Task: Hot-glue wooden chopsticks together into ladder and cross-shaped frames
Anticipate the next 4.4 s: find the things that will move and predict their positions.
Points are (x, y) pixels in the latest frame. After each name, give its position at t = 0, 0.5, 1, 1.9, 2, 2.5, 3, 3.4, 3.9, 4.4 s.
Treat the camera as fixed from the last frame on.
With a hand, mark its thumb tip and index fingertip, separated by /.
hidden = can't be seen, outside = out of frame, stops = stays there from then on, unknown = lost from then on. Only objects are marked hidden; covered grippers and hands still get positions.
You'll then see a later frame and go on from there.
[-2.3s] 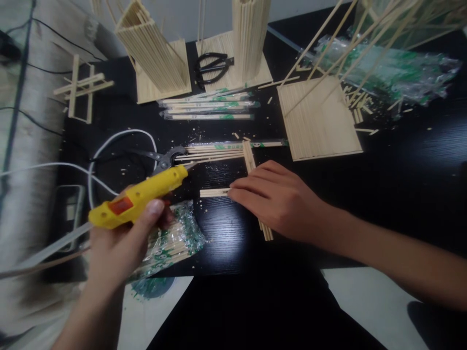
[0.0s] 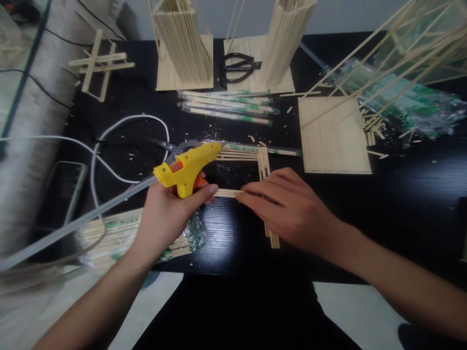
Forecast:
right hand: (252, 199)/(238, 196) (252, 199)/(239, 197) (252, 199)/(237, 197) (251, 200)/(238, 196) (251, 199)/(238, 196) (250, 200)/(238, 196) (250, 200)/(237, 196) (252, 200)/(238, 195) (280, 177)/(283, 184) (335, 164)/(339, 183)

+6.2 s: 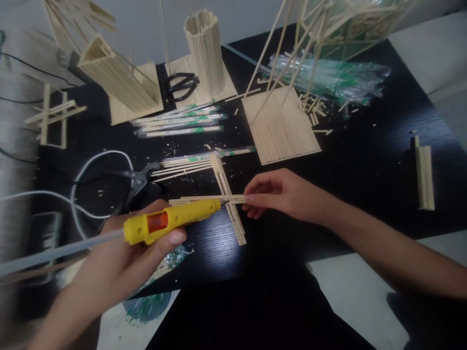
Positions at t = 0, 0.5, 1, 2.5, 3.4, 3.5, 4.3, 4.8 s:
yellow hot glue gun: hidden (185, 216) (185, 217) (189, 218) (185, 218) (190, 216) (128, 190) (148, 190)
right hand: (238, 207)/(244, 202) (242, 202)/(247, 198) (245, 199)/(246, 197) (245, 200)/(245, 197) (244, 199)/(245, 196) (244, 199)/(245, 196) (243, 195)/(247, 194) (248, 180)/(247, 179)

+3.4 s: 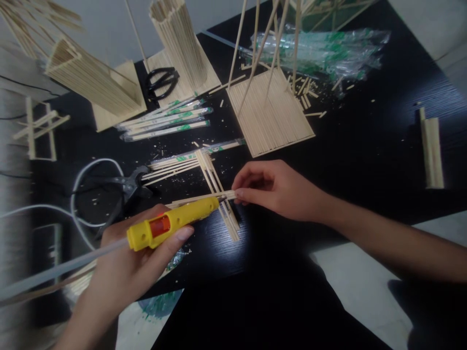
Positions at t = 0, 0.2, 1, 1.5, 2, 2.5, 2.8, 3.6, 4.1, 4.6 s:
yellow hot glue gun: (172, 222) (177, 219) (111, 198) (135, 196) (145, 196) stops
cross-shaped chopstick frame: (219, 196) (219, 196) (212, 196) (205, 198) stops
left hand: (184, 226)/(181, 231) (188, 226)/(185, 228) (155, 194)/(143, 207) (171, 211)/(152, 210) (176, 209)/(163, 212) (175, 208)/(166, 210) stops
right hand: (232, 196)/(234, 193) (232, 196)/(234, 193) (230, 192)/(235, 191) (234, 177)/(232, 175) (195, 207)/(190, 210) (194, 209)/(186, 210) stops

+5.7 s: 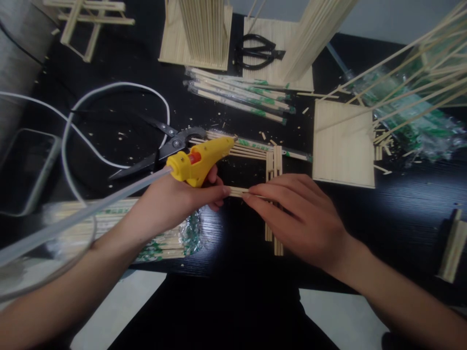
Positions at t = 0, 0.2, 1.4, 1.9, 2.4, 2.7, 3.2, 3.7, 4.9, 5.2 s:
yellow hot glue gun: (201, 160) (201, 161) (199, 161) (199, 161) (198, 160) (199, 160) (199, 161) (200, 161) (195, 162) (190, 158)
left hand: (232, 189)/(214, 184) (233, 189)/(214, 184) (230, 191)/(213, 183) (231, 191)/(214, 184) (233, 189)/(216, 184) (233, 189)/(216, 184) (232, 189)/(214, 184) (231, 189)/(213, 183) (237, 188)/(213, 187) (231, 175)/(213, 183)
right hand: (254, 202)/(247, 200) (257, 201)/(248, 201) (298, 186)/(303, 205) (265, 203)/(249, 201) (258, 203)/(245, 199) (259, 202)/(246, 199) (257, 203)/(246, 200) (255, 203)/(245, 198) (264, 204)/(249, 196) (276, 196)/(254, 199)

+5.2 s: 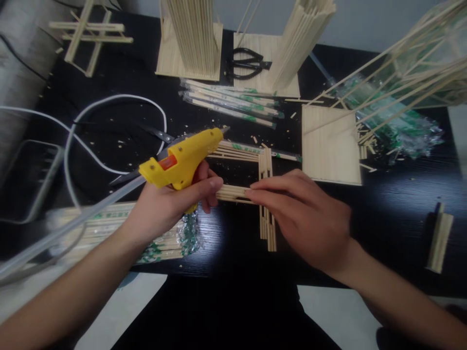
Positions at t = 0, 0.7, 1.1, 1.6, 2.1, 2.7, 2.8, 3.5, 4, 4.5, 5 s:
yellow hot glue gun: (182, 161) (162, 123) (196, 134) (193, 133) stops
cross-shaped chopstick frame: (266, 197) (291, 199) (292, 203) (289, 202) (285, 196) (279, 190) (279, 189) (275, 188) (276, 190) (280, 193) (284, 193)
left hand: (223, 177)/(208, 185) (187, 145)/(168, 142) (195, 152)/(187, 141) (193, 150)/(184, 132) (220, 152)/(223, 143) (252, 192)/(258, 180) (250, 191)/(257, 180) (252, 192)/(255, 175) (255, 192)/(258, 177) (260, 195)/(260, 184) (251, 191)/(259, 182)
right hand: (265, 194)/(245, 198) (281, 202)/(261, 201) (283, 209)/(257, 201) (280, 207)/(262, 201) (273, 199)/(266, 200) (276, 194)/(271, 197) (275, 193)/(271, 195) (280, 191)/(275, 184) (277, 192)/(273, 187) (278, 198)/(276, 187) (370, 158)/(394, 127)

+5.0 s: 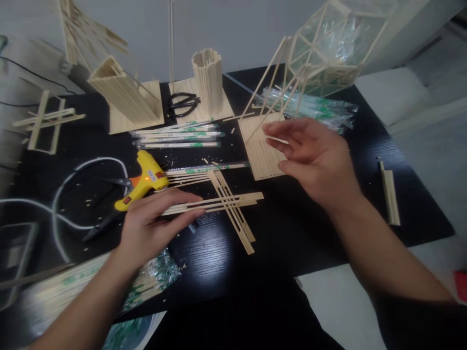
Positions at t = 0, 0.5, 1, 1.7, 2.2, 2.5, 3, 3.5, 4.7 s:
right hand: (277, 156)/(270, 134) (269, 160)/(268, 152) (246, 206)/(247, 202) (242, 209)/(247, 204) (242, 209)/(246, 204) (251, 194)/(252, 192) (256, 157)/(269, 174) (272, 158)/(271, 133) (264, 169)/(283, 158)

